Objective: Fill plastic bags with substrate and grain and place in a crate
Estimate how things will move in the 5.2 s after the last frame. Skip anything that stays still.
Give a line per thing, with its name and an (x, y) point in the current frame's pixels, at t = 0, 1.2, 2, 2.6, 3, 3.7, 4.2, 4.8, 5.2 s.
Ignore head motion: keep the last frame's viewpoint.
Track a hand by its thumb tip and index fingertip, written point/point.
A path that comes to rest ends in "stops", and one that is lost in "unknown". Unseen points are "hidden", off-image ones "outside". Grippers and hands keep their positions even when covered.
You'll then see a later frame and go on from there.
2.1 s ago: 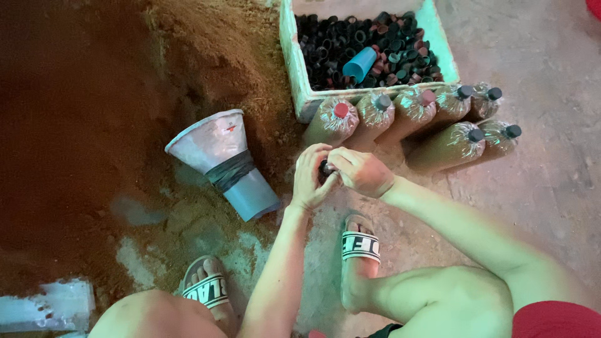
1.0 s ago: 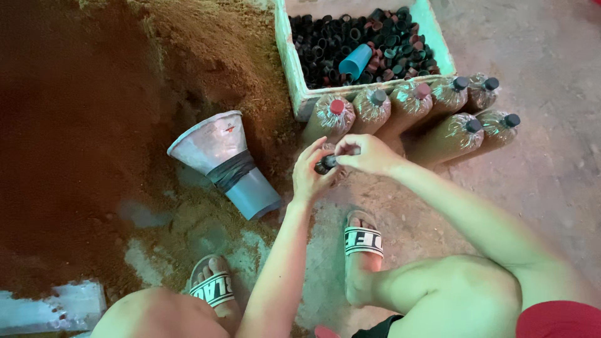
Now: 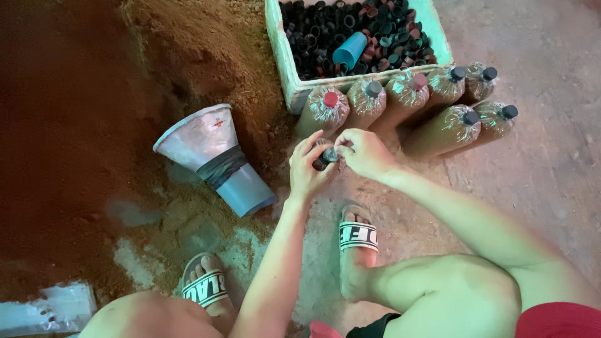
left hand: (336, 164)/(333, 147) (334, 167)/(328, 150) (334, 168)/(330, 148) (334, 167)/(331, 149) (332, 169)/(329, 149) (332, 170)/(328, 149) (332, 170)/(330, 150) (333, 160)/(326, 143) (318, 158)/(320, 149)
right hand: (338, 148)/(337, 146) (331, 159)/(325, 162) (334, 160)/(335, 156) (342, 156)/(342, 154) (329, 158)/(328, 155) (321, 160)/(324, 154) (327, 161)/(329, 157) (330, 151)/(331, 149) (329, 152)/(331, 150)

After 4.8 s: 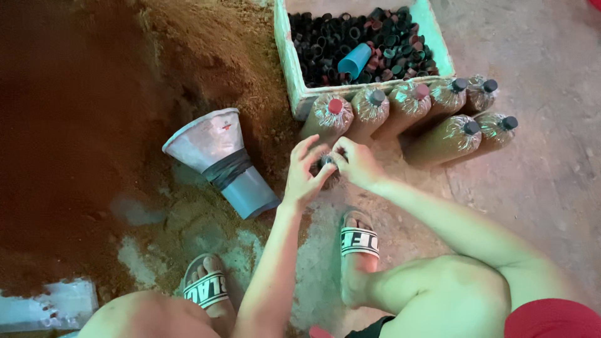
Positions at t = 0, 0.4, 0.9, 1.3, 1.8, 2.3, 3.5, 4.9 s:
left hand: (335, 166)/(329, 149) (321, 163)/(323, 155) (319, 165)/(327, 151) (322, 165)/(325, 159) (322, 162)/(324, 153) (323, 151)/(322, 152) (331, 170)/(328, 151) (333, 172)/(328, 158)
right hand: (333, 156)/(333, 155) (332, 158)/(333, 156) (334, 157)/(333, 156) (333, 159)/(326, 156) (330, 166)/(328, 156) (329, 162)/(329, 150) (334, 171)/(329, 161) (341, 157)/(338, 151)

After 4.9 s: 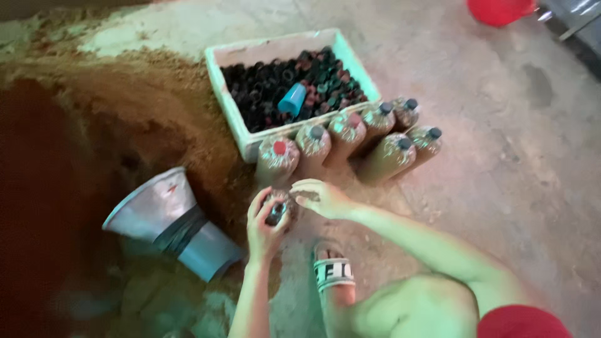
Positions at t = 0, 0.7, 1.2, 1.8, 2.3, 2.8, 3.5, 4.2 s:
substrate-filled plastic bag: (279, 210) (274, 199) (273, 197) (279, 212) stops
reddish plastic cap: hidden hidden hidden (299, 183) (282, 210) (278, 209) stops
left hand: (290, 212)/(282, 200) (290, 210)/(284, 202) (291, 207)/(284, 201) (290, 214)/(281, 200) (290, 214)/(281, 199) (291, 216)/(280, 200) (273, 208)/(280, 199) (277, 207)/(280, 198)
right hand: (293, 197)/(291, 190) (327, 111)/(326, 109) (322, 113)/(327, 109) (301, 188)/(291, 178) (286, 207)/(282, 197) (281, 207)/(279, 199) (280, 207)/(280, 201) (281, 200)/(287, 189)

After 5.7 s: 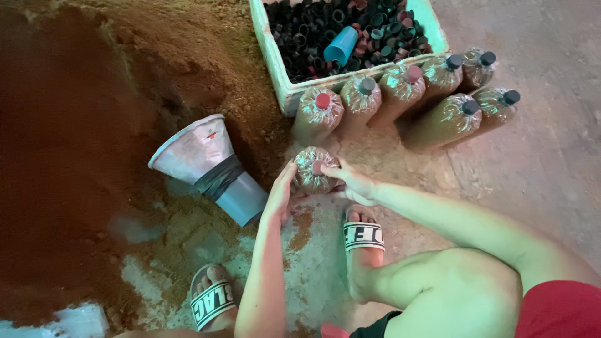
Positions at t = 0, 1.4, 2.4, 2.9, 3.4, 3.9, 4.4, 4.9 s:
substrate-filled plastic bag: (315, 172) (349, 109) stops
reddish plastic cap: (318, 168) (434, 126) stops
left hand: (295, 161)/(293, 157) (388, 143)/(375, 152) (222, 205)/(214, 178) (185, 238)/(178, 215) outside outside outside outside
right hand: (311, 164)/(328, 153) (385, 212)/(378, 207) (314, 242)/(299, 214) (231, 217)/(230, 204) (174, 263)/(162, 253) (214, 249)/(210, 250) outside (120, 329)/(108, 328)

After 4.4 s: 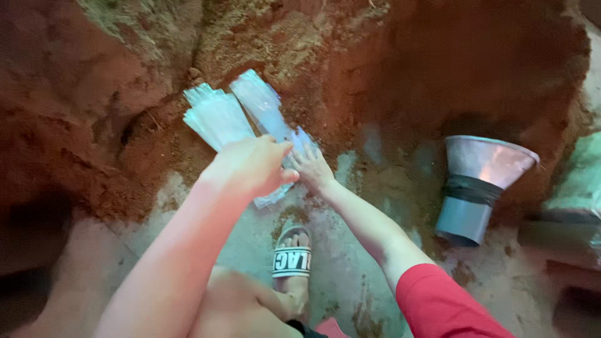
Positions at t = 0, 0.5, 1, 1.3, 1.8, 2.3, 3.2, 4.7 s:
empty clear plastic bag: (268, 113) (269, 118) (303, 139) (428, 169) (577, 225) outside (558, 257) outside
left hand: (295, 176)/(287, 155) (296, 180)/(292, 158) (305, 168)/(301, 123) (349, 156)/(352, 126) (392, 125)/(395, 120) (390, 104)/(390, 102) (460, 164)/(479, 174) (465, 230)/(472, 244)
right hand: (298, 173)/(288, 154) (293, 173)/(290, 164) (312, 128)/(311, 125) (412, 138)/(411, 133) (562, 198)/(565, 197) outside (559, 186)/(555, 159) (492, 233)/(484, 224)

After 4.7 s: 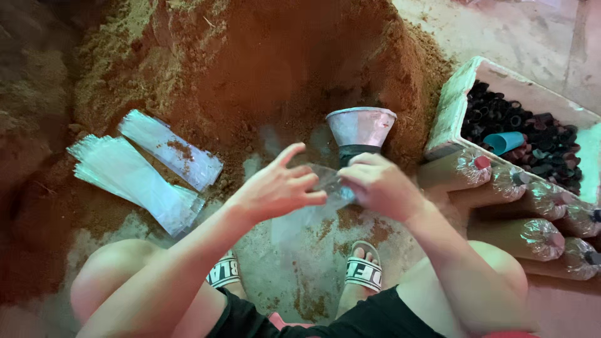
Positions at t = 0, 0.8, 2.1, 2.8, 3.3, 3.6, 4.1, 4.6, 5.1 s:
empty clear plastic bag: (317, 192) (322, 179) (303, 205) (297, 260) (292, 255) (291, 258) (289, 261) (288, 259) (292, 254)
metal funnel with taped pipe: (360, 147) (360, 147) (358, 149) (349, 124) (321, 136) (320, 141) (315, 145) stops
left hand: (310, 186)/(316, 195) (302, 185)/(312, 192) (296, 190)/(308, 200) (323, 216)/(317, 215) (310, 206)/(304, 204) (309, 206)/(304, 205) (309, 201)/(304, 204) (283, 191)/(295, 208) (298, 182)/(294, 190)
right hand: (342, 181)/(336, 176) (343, 204)/(343, 181) (342, 186)/(376, 177) (343, 141)/(343, 157) (311, 167)/(328, 175) (305, 174)/(322, 181) (303, 181)/(327, 183) (307, 178)/(328, 182) (319, 183)/(320, 190)

